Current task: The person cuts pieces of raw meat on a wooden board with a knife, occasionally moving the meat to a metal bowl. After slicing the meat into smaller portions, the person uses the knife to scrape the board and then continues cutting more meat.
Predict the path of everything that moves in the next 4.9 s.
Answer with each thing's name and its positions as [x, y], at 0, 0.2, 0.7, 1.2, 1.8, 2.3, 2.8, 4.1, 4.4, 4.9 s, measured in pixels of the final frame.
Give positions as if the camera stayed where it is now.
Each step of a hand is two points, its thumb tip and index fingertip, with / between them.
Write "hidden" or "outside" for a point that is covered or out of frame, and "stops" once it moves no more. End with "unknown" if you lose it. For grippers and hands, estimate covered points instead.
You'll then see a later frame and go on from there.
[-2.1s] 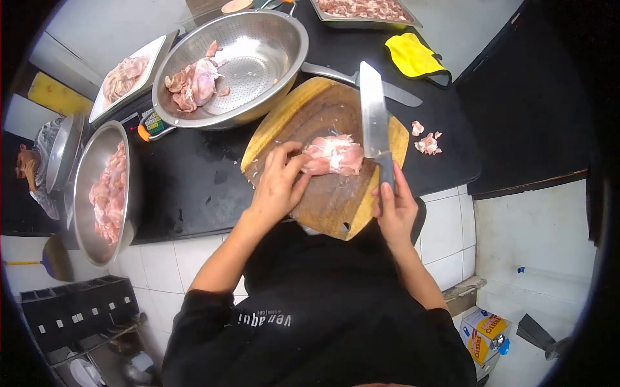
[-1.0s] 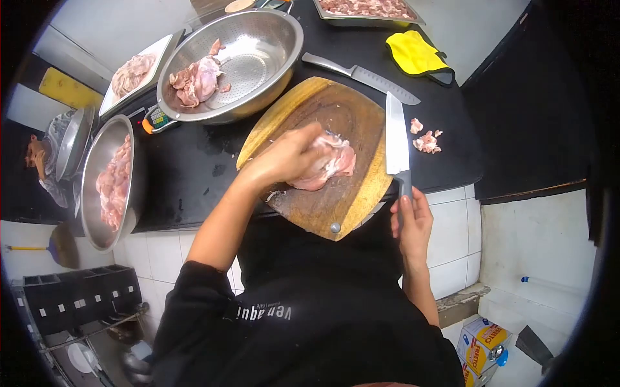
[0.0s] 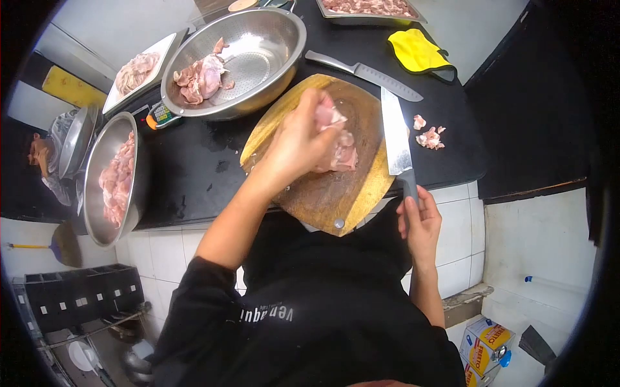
gray-handled kitchen knife: [399, 152] [404, 148] [362, 154] [361, 162] [339, 159] [323, 151] [308, 139] [364, 167] [367, 162] [386, 157]
large piece of raw meat: [334, 140] [358, 124] [322, 146] [321, 146] [320, 143] [323, 144] [324, 141] [346, 129] stops
left hand: [336, 123]/[326, 104] [359, 99]/[348, 69] [301, 140]/[291, 121] [282, 127]/[276, 118] [283, 135]/[276, 124] [296, 139]/[289, 125] [298, 142]/[291, 132] [275, 160]/[272, 141] [290, 152]/[285, 134] [295, 168]/[288, 157]
right hand: [407, 197]/[408, 182] [412, 197]/[415, 182] [386, 201]/[387, 185] [387, 200]/[390, 182] [374, 201]/[370, 172] [363, 191]/[350, 163] [344, 174]/[330, 145] [403, 206]/[398, 182] [404, 203]/[401, 179] [407, 204]/[411, 180]

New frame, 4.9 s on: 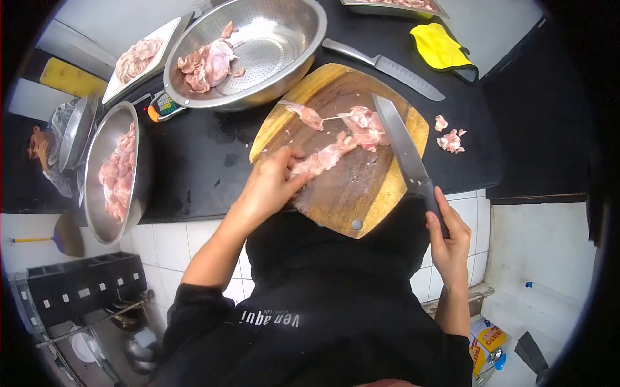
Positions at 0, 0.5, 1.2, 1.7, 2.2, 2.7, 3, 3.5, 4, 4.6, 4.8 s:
gray-handled kitchen knife: [409, 161] [343, 194] [329, 186] [356, 193] [363, 178] [390, 181] [366, 197] [388, 180] [384, 164] [357, 156] [349, 143]
long strip of raw meat: [322, 159] [324, 159] [327, 157] [329, 157] [330, 156] [339, 157] [338, 157] hidden hidden hidden hidden
small tapered piece of raw meat: [307, 115] [307, 115] [307, 115] [307, 115] [307, 115] [307, 115] [307, 115] [307, 115] [307, 115] [307, 130] [311, 139]
left hand: [312, 168]/[304, 154] [310, 174]/[300, 158] [278, 154]/[272, 145] [322, 170]/[317, 154] [299, 160]/[296, 143] [333, 169]/[323, 157] [333, 171]/[324, 160] [315, 148]/[313, 133] [294, 149]/[294, 140] [302, 131]/[299, 124] [303, 142]/[302, 132]
right hand: [427, 212]/[434, 187] [381, 244]/[379, 215] [368, 231]/[361, 199] [390, 248]/[388, 220] [391, 229]/[388, 200] [416, 240]/[419, 211] [401, 253]/[398, 225] [418, 233]/[420, 206] [414, 213]/[414, 188] [386, 205]/[384, 177] [371, 185]/[370, 155]

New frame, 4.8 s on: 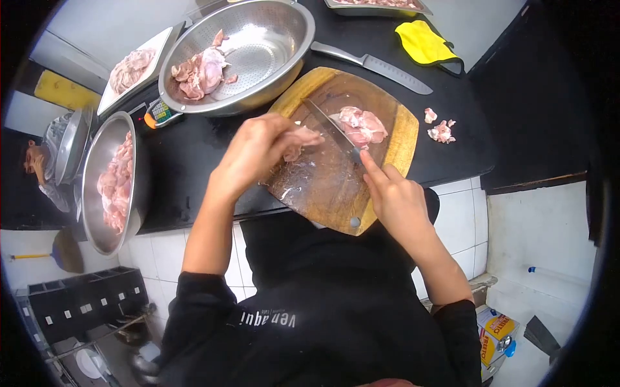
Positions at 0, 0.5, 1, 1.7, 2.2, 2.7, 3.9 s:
gray-handled kitchen knife: [343, 138] [369, 146] [361, 171] [355, 186] [358, 191] [350, 185] [416, 142]
small tapered piece of raw meat: [306, 136] [333, 157] [325, 159] [323, 168] [310, 167] [311, 177] hidden
left hand: [299, 140]/[297, 131] [326, 161]/[323, 148] [323, 165]/[319, 154] [319, 171]/[315, 163] [304, 169]/[299, 162] [311, 179]/[309, 173] [353, 121]/[370, 104]
right hand: [367, 178]/[364, 149] [399, 187]/[398, 160] [400, 216]/[398, 189] [399, 230]/[393, 203] [399, 237]/[395, 209] [386, 229]/[380, 197] [436, 188]/[443, 162]

